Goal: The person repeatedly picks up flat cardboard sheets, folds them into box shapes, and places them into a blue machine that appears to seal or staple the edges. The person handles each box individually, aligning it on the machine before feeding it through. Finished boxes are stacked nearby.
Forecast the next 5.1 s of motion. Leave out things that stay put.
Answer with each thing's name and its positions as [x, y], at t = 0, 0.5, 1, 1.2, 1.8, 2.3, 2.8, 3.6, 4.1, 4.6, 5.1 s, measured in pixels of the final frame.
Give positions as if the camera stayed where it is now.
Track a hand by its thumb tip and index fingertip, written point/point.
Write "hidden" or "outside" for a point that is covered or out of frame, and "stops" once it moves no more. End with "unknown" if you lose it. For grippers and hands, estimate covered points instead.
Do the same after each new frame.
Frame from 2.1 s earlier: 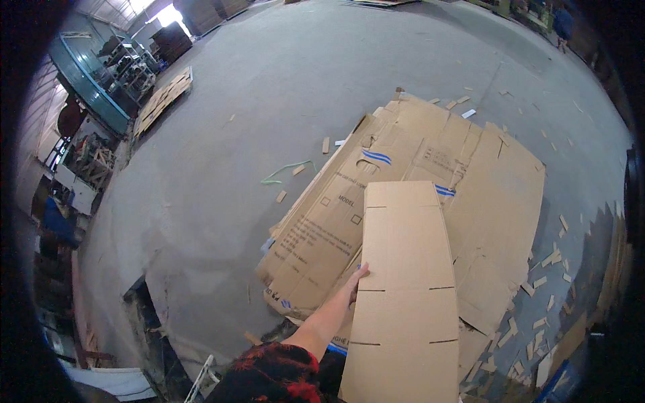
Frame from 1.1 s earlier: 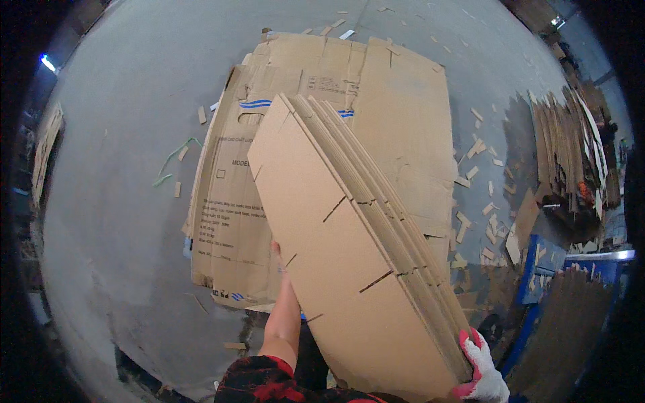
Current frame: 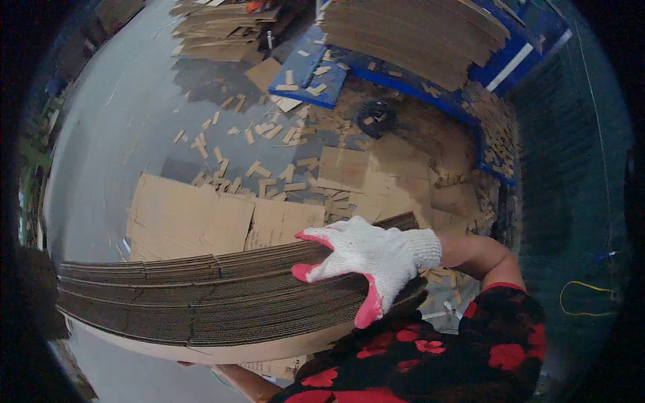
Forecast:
bundle of flat slotted cardboard sheets: [237, 302] [340, 149] [404, 37] [422, 19] [452, 7] [434, 1] outside [436, 9] [451, 17] [406, 69] [423, 84]
right hand: [369, 321]/[307, 269] [524, 160]/[492, 104] [521, 71]/[502, 43] [525, 51]/[508, 31] outside outside outside outside outside [489, 53]/[478, 39] [456, 69]/[449, 60]

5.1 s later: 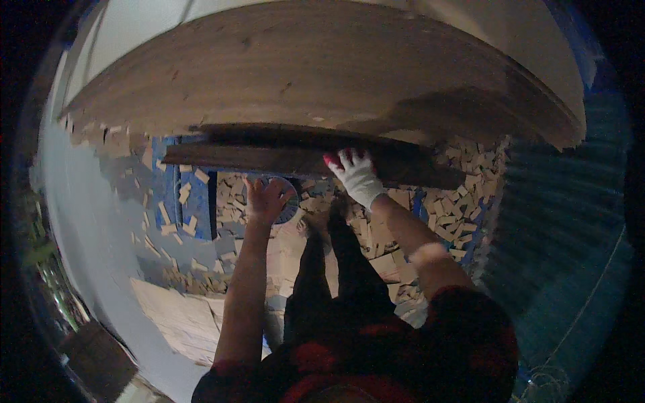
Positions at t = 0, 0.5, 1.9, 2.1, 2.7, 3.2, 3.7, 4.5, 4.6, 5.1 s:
bundle of flat slotted cardboard sheets: [307, 161] [312, 147] [243, 156] stops
left hand: [246, 182]/[269, 174] [274, 208]/[270, 203] [56, 215]/[56, 219] [42, 130]/[42, 129] [74, 66]/[68, 64] unknown
right hand: [342, 176]/[329, 155] [347, 153]/[336, 138] [577, 229]/[573, 219] [578, 176]/[572, 166] [511, 98]/[513, 123] [137, 73]/[149, 29] [107, 96]/[120, 43] [88, 90]/[105, 41] [88, 88]/[109, 38] [85, 95]/[103, 49]

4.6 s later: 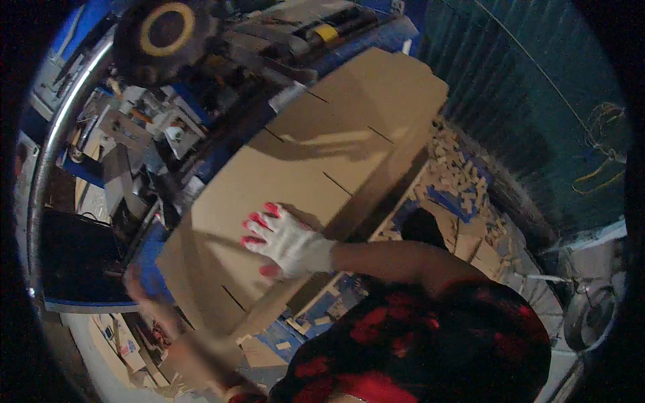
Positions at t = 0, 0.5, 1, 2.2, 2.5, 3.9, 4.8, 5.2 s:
cardboard box blank with red print: [297, 176] [297, 176] [275, 195] [302, 195] [277, 180] hidden hidden hidden
cardboard box blank with red print: hidden hidden hidden hidden hidden [270, 227] [259, 179] [214, 133]
left hand: [146, 279]/[134, 271] [207, 305]/[185, 322] [233, 313]/[219, 340] [229, 322]/[220, 315] [236, 270]/[217, 253] [230, 333]/[221, 350] [225, 264]/[205, 245] [183, 202]/[164, 188]
right hand: [263, 270]/[250, 238] [269, 273]/[257, 244] [406, 106]/[413, 98] [431, 160]/[424, 140] [348, 169]/[322, 170] [409, 144]/[414, 117] [337, 163]/[316, 169] [273, 101]/[262, 102]

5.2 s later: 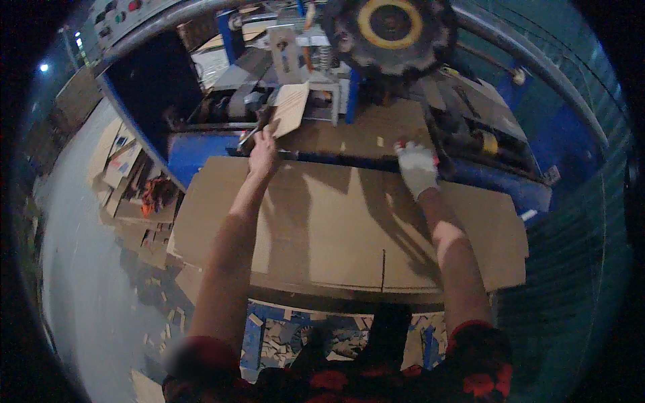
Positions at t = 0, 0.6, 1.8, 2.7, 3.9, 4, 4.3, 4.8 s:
cardboard box blank with red print: [343, 227] [345, 234] [353, 182] hidden hidden hidden hidden hidden
cardboard box blank with red print: hidden hidden [347, 254] [320, 258] [356, 146] [358, 137] [387, 102] hidden
cardboard box blank with red print: hidden hidden hidden hidden [349, 234] [349, 234] [349, 234] [355, 248]
left hand: [275, 148]/[273, 123] [194, 245]/[180, 232] [252, 199]/[255, 174] [194, 264]/[174, 256] [264, 168]/[269, 147] [267, 159]/[270, 138] [261, 160]/[265, 143] [186, 261]/[174, 254]
right hand: [410, 158]/[402, 150] [449, 279]/[462, 258] [408, 231]/[389, 217] [453, 301]/[470, 283] [403, 187]/[391, 172] [403, 176]/[392, 161] [411, 160]/[414, 143] [478, 308]/[501, 303]

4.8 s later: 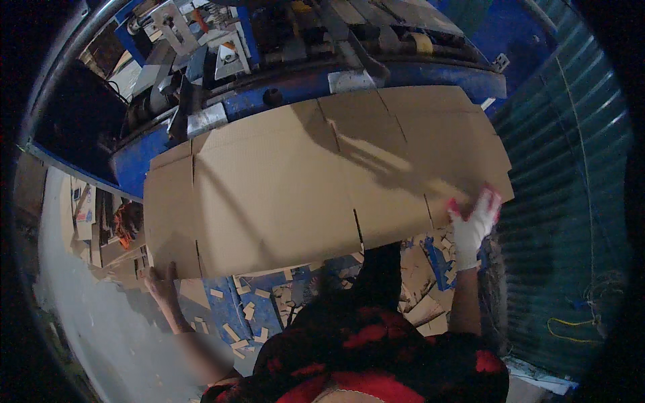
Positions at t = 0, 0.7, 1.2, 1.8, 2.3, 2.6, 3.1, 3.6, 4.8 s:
cardboard box blank with red print: [312, 181] [292, 157] [276, 104] hidden hidden hidden hidden hidden hidden
cardboard box blank with red print: hidden hidden [302, 177] [275, 169] [281, 184] [307, 175] [304, 170] [300, 190] [291, 159]
left hand: [169, 266]/[157, 266] [213, 216]/[199, 192] [209, 147]/[206, 123] [171, 231]/[155, 231] [172, 239]/[150, 239] [163, 234]/[140, 235] [158, 229]/[161, 217] [149, 268]/[150, 257] [217, 223]/[208, 192]
right hand: [463, 203]/[485, 192] [376, 195]/[357, 184] [345, 122]/[325, 113] [407, 138]/[409, 120] [470, 196]/[478, 192] [471, 199]/[496, 195] [462, 185]/[478, 180] [475, 190]/[490, 182] [382, 182]/[360, 168]

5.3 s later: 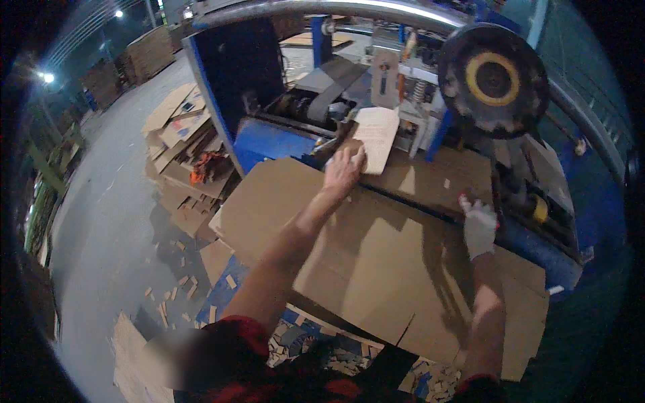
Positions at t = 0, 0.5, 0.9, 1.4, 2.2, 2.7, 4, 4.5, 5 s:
cardboard box blank with red print: [378, 262] [377, 263] [391, 274] [378, 268] [446, 150] hidden hidden hidden hidden
cardboard box blank with red print: hidden hidden hidden hidden [409, 269] [429, 275] [405, 273] [380, 282] [402, 244]
left hand: [353, 168]/[360, 146] [261, 222]/[250, 202] [240, 247]/[219, 227] [268, 257]/[266, 236] [353, 157]/[362, 138] [264, 210]/[258, 195] [227, 205]/[232, 196] [215, 245]/[216, 231] [313, 240]/[321, 215]
right hand: [471, 221]/[467, 202] [482, 306]/[498, 288] [494, 376]/[502, 376] [434, 358]/[441, 342] [467, 197]/[467, 183] [547, 287]/[560, 288] [530, 345]/[538, 348] [490, 365]/[498, 355] [445, 311]/[434, 292]

